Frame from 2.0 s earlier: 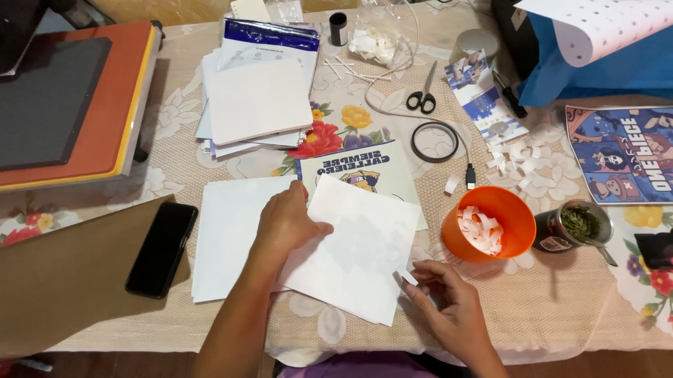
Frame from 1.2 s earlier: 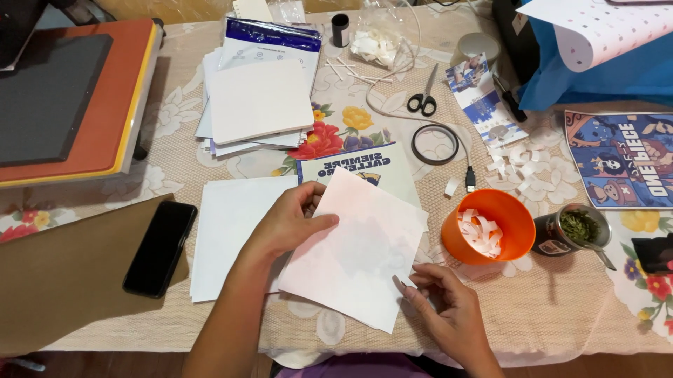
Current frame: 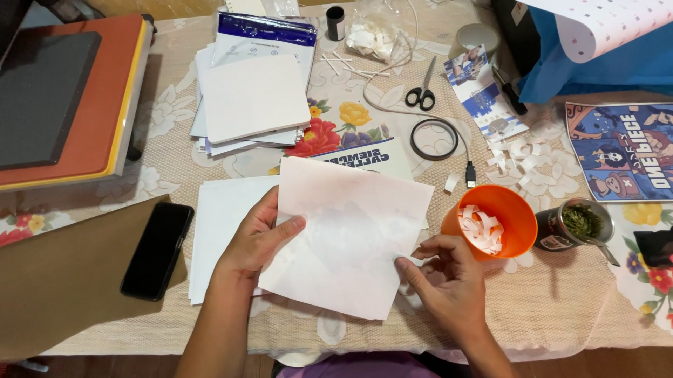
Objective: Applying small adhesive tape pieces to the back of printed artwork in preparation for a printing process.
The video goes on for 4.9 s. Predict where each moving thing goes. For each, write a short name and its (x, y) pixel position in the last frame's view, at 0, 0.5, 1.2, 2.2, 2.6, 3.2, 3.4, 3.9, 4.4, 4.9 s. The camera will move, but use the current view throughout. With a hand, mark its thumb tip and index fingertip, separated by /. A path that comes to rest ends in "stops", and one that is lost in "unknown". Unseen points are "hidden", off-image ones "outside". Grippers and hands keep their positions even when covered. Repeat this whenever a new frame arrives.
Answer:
white transfer sheet on pad: (348, 238) (349, 233) (354, 234) (360, 233) (361, 236) (361, 237) (363, 237) (364, 231) (338, 228) (341, 256)
orange plastic bowl: (490, 223) (490, 223) (490, 223) (505, 223) stops
small tape piece: (408, 259) (411, 259) (423, 256) hidden hidden hidden hidden hidden hidden hidden
left hand: (302, 220)/(307, 186) (302, 230)/(306, 195) (307, 228)/(312, 187) (314, 233)/(310, 192) (315, 236)/(311, 198) (316, 238)/(315, 201) (318, 239)/(317, 200) (321, 232)/(321, 191) (296, 227)/(289, 204) (235, 251)/(277, 229)
right hand: (399, 264)/(422, 251) (401, 261)/(412, 239) (402, 261)/(417, 249) (426, 250)/(437, 246) (420, 252)/(431, 241) (417, 250)/(416, 254) (414, 252)/(413, 245) (418, 245)/(417, 246) (400, 256)/(406, 226) (393, 246)/(401, 218)

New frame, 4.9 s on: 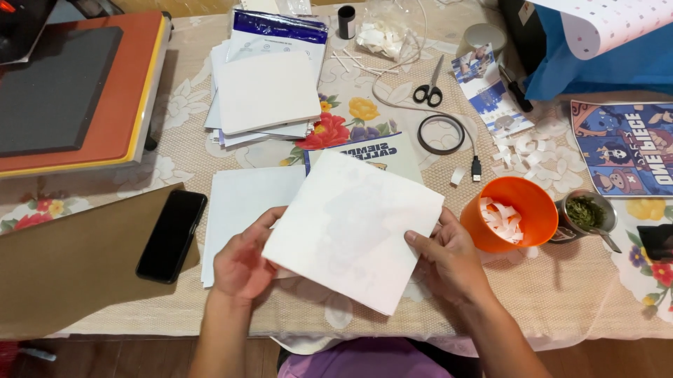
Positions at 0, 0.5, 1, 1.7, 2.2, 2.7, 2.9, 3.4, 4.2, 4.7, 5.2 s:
white transfer sheet on pad: (354, 231) (346, 244) (350, 241) (382, 265) stops
left hand: (249, 235)/(289, 217) (304, 258)/(292, 262) (302, 251)/(271, 265) (424, 182)/(413, 179) (458, 162)/(454, 165) (492, 208)/(484, 209) (506, 219)/(502, 227) (509, 222)/(509, 221) (508, 193)/(493, 196) (514, 204)/(514, 204) (511, 214)/(524, 220)
right hand: (401, 232)/(410, 206) (398, 243)/(416, 207) (401, 253)/(415, 211) (426, 270)/(431, 254) (429, 271)/(431, 263) (430, 271)/(431, 265) (431, 270)/(433, 271) (431, 272)/(433, 273) (464, 260)/(469, 259) (532, 222)/(537, 216) (513, 230)/(529, 223)

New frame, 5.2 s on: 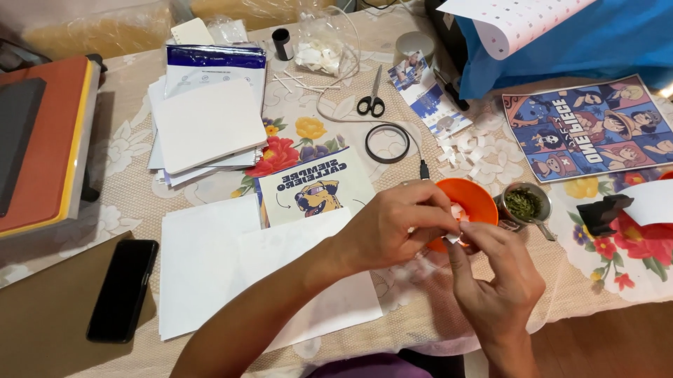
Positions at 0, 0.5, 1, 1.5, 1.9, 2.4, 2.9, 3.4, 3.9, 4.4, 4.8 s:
white transfer sheet on pad: (332, 305) (332, 305) (332, 305) (332, 305) (332, 305) (332, 305) (306, 293) (305, 295) (292, 297) (288, 273) (291, 269)
small tape piece: (453, 238) (436, 270) (423, 285) (428, 290) (404, 289) (392, 298) (386, 293) (386, 290) (378, 254) (366, 251) (367, 254)
left hand: (446, 223)/(458, 228) (423, 290)/(425, 282) (418, 286)/(417, 289) (408, 303)/(409, 308) (449, 146)/(444, 152) (360, 209)/(343, 197) (315, 257)/(305, 222) (321, 254)/(304, 222) (309, 254)/(305, 242) (313, 243)/(298, 228) (315, 238)/(323, 209)
right hand: (454, 236)/(465, 228) (448, 260)/(444, 265) (427, 285)/(427, 279) (441, 289)/(435, 286) (414, 285)/(412, 281) (403, 288)/(404, 285) (398, 285)/(398, 287) (398, 285)/(399, 280) (391, 254)/(387, 242) (373, 254)/(369, 242) (377, 253)/(366, 243)

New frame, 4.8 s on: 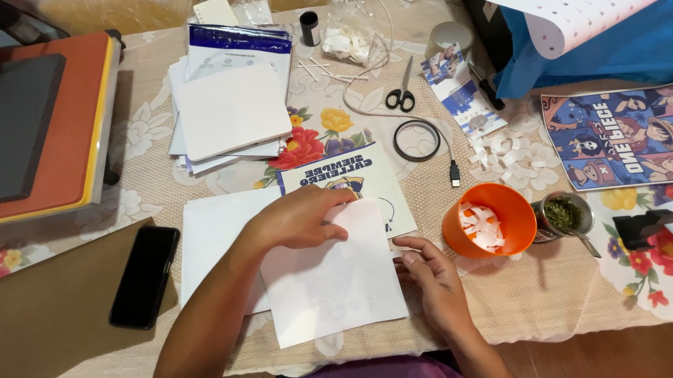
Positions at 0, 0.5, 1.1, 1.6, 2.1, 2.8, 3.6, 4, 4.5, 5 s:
white transfer sheet on pad: (333, 274) (339, 273) (339, 270) (340, 273) (346, 271) (374, 287) (222, 265) (226, 260) (230, 263) (237, 263)
dog artwork print: (350, 184) (350, 184) (350, 184) (350, 184) (350, 184) (350, 184) (350, 184) (350, 184) (339, 198) (344, 200)
left hand: (345, 236)/(353, 207) (349, 236)/(335, 222) (347, 235)/(338, 222) (352, 240)/(342, 225) (361, 241)/(350, 225) (308, 301)/(320, 249) (230, 308)/(215, 291) (241, 310)/(238, 304) (250, 320)/(235, 303) (249, 327)/(252, 330)
right hand: (406, 255)/(394, 243) (386, 266)/(397, 256) (400, 259)/(396, 254) (391, 267)/(408, 259) (393, 265)/(384, 245) (444, 287)/(429, 264) (371, 253)/(376, 221) (374, 248)/(391, 209) (375, 231)/(388, 194) (398, 225)/(398, 201)

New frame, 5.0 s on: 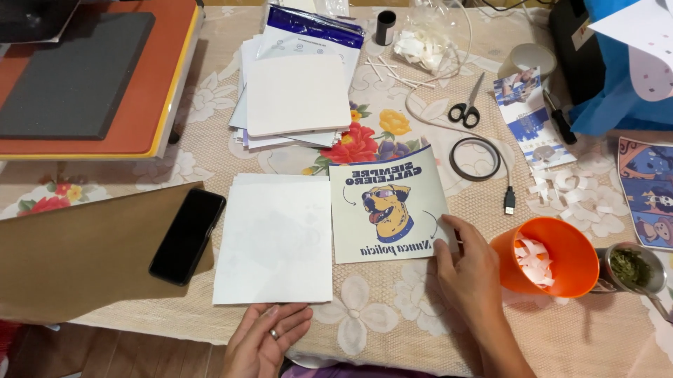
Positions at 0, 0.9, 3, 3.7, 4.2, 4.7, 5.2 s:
dog artwork print: (389, 206) (395, 219) (394, 205) (421, 203) (457, 301) (381, 251) (398, 256)
blank white rounded pad: (298, 96) (303, 90) (410, 313) (409, 341) stops
left hand: (275, 309)/(277, 313) (307, 135)/(298, 114) outside/(415, 369) (373, 281)/(361, 258) (397, 294)/(410, 274) (319, 260)/(318, 258) (319, 237)/(339, 241)
right hand: (441, 242)/(445, 218) (433, 278)/(444, 252) (474, 246)/(444, 219) (458, 247)/(465, 240) (559, 377)/(613, 376) (456, 288)/(480, 259) (453, 290)/(469, 260)

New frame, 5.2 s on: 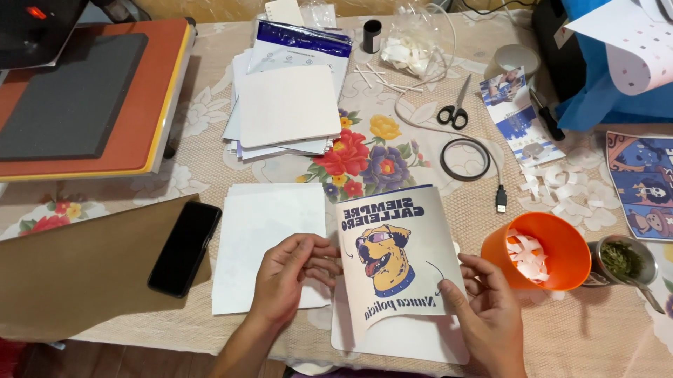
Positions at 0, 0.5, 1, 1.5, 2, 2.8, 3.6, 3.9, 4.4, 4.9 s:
dog artwork print: (391, 257) (398, 260) (435, 298) (437, 305) (419, 289) (395, 292) (399, 297) (399, 296) (404, 300) (416, 293)
Sailor Moon print: hidden (333, 246) (356, 153) (364, 145) stops
blank white rounded pad: (405, 340) (405, 340) (405, 340) (405, 340) (405, 340) (405, 340) hidden hidden (405, 302) (417, 296)
left hand: (310, 241)/(330, 244) (332, 249)/(331, 236) (298, 143)/(291, 137) (361, 197)/(353, 178) (384, 350)/(374, 277) (356, 241)/(365, 231) (348, 245)/(350, 240) (356, 250)/(362, 239) (356, 256)/(368, 244) (367, 274)/(372, 239)
right hand: (446, 288)/(460, 258) (462, 294)/(466, 277) (499, 334)/(517, 328) (510, 342)/(527, 330) unknown

